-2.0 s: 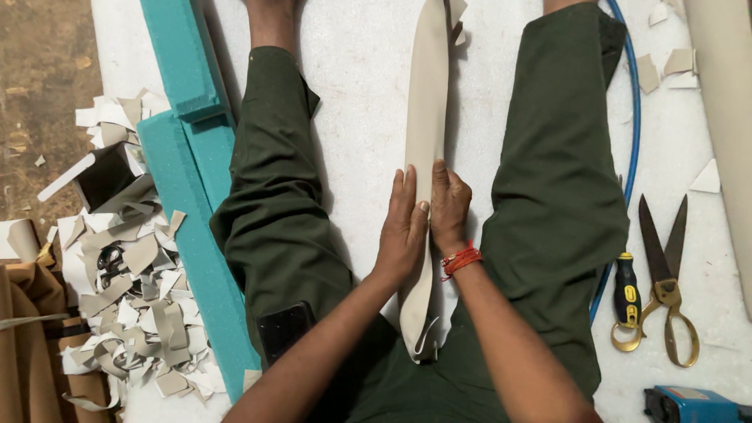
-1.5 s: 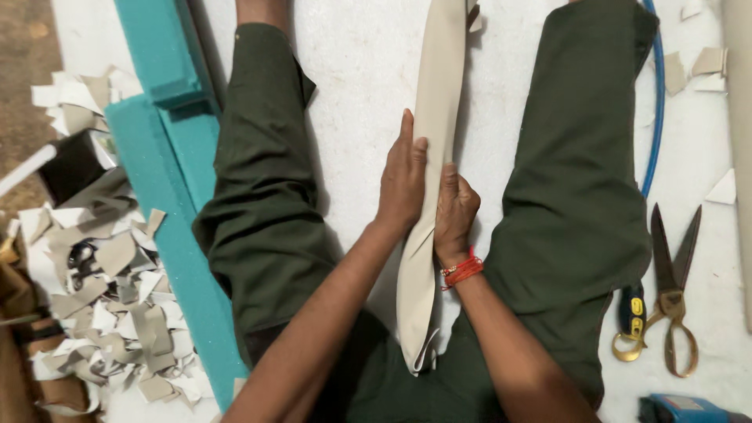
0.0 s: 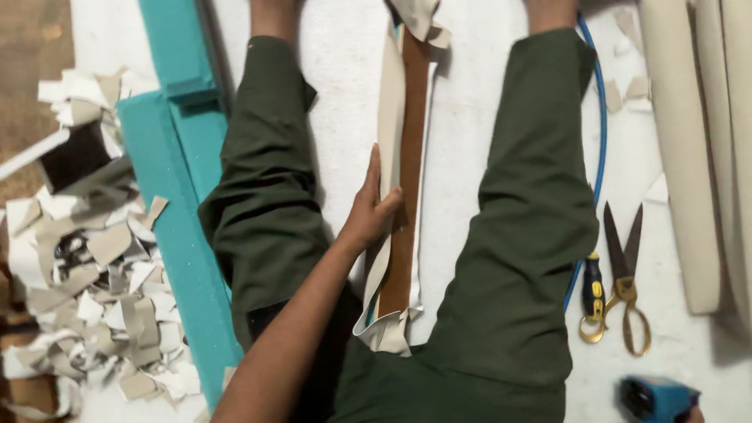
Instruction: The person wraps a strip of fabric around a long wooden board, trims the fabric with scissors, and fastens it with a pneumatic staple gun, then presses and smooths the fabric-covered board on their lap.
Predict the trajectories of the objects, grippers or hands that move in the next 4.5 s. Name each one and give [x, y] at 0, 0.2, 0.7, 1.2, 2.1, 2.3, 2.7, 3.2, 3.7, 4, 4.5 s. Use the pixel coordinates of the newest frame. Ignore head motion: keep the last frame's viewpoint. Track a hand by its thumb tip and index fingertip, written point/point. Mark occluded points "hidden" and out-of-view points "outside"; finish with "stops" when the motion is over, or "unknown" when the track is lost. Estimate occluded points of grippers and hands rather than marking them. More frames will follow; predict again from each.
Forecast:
wooden board wrapped in beige fabric: [403, 170] [404, 168] [410, 171] [407, 161] [408, 172] [401, 173] [399, 175] [411, 129] [351, 228] [398, 249] [414, 183]
blue pneumatic staple gun: [658, 399] [719, 367] [444, 178] [427, 169] [662, 352] [618, 377] [618, 367] stops
left hand: [397, 191]/[372, 144] [399, 191]/[375, 145] [401, 190]/[374, 148] [403, 194]/[375, 149] [401, 187]/[375, 151] [393, 189]/[374, 152] [391, 189]/[376, 150] [408, 164]/[366, 112] [392, 176]/[366, 122] [387, 237]/[396, 203] [422, 190]/[396, 138]
right hand: [599, 375]/[640, 348] [611, 345]/[639, 303] [489, 199]/[465, 168] [465, 196]/[465, 186] [630, 329]/[636, 313] [636, 345]/[638, 330] [426, 191]/[429, 189] [441, 145]/[443, 140] [432, 140]/[424, 120] [431, 212]/[415, 198] [432, 157]/[427, 142]

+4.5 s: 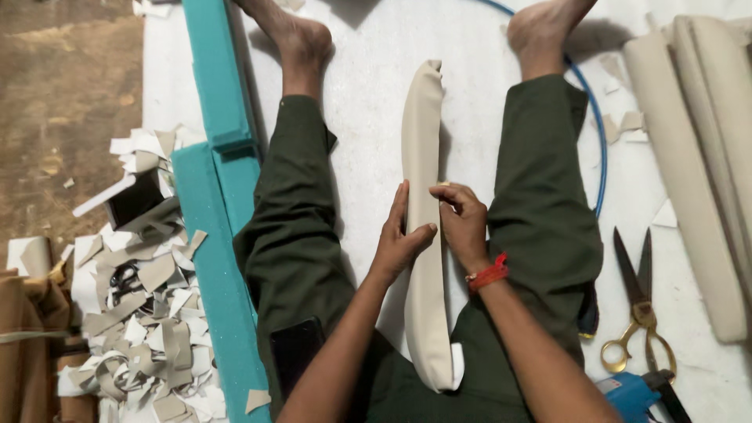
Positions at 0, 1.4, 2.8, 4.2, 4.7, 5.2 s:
wooden board wrapped in beige fabric: [424, 217] [431, 216] [437, 225] stops
left hand: [432, 224]/[406, 177] [441, 246]/[417, 198] [458, 283]/[422, 210] [418, 189]/[412, 171] [439, 193]/[409, 164] [448, 199]/[442, 159]
right hand: [441, 193]/[435, 180] [433, 190]/[446, 219] [448, 197]/[451, 226] [452, 206]/[449, 235] [459, 209]/[448, 233] [456, 223]/[439, 235]

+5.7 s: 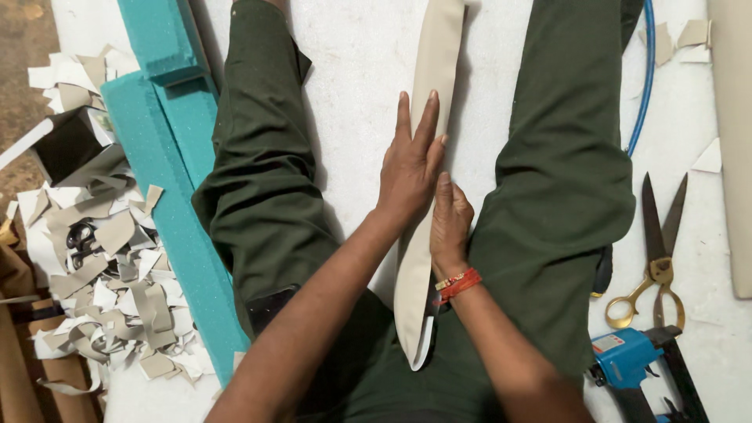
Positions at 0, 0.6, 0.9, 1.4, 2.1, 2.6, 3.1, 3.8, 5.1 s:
left hand: [444, 143]/[436, 95] [435, 193]/[434, 149] [436, 193]/[420, 144] [433, 195]/[427, 147] [404, 101]/[397, 82] [440, 110]/[429, 69] [429, 165]/[412, 125] [421, 96]/[406, 70] [434, 134]/[407, 99]
right hand: [448, 177]/[429, 194] [446, 158]/[432, 181] [451, 141]/[434, 157] [447, 135]/[430, 156] [452, 140]/[438, 172] [457, 148]/[443, 177] [448, 139]/[430, 166] [450, 143]/[438, 175] [453, 147]/[438, 169]

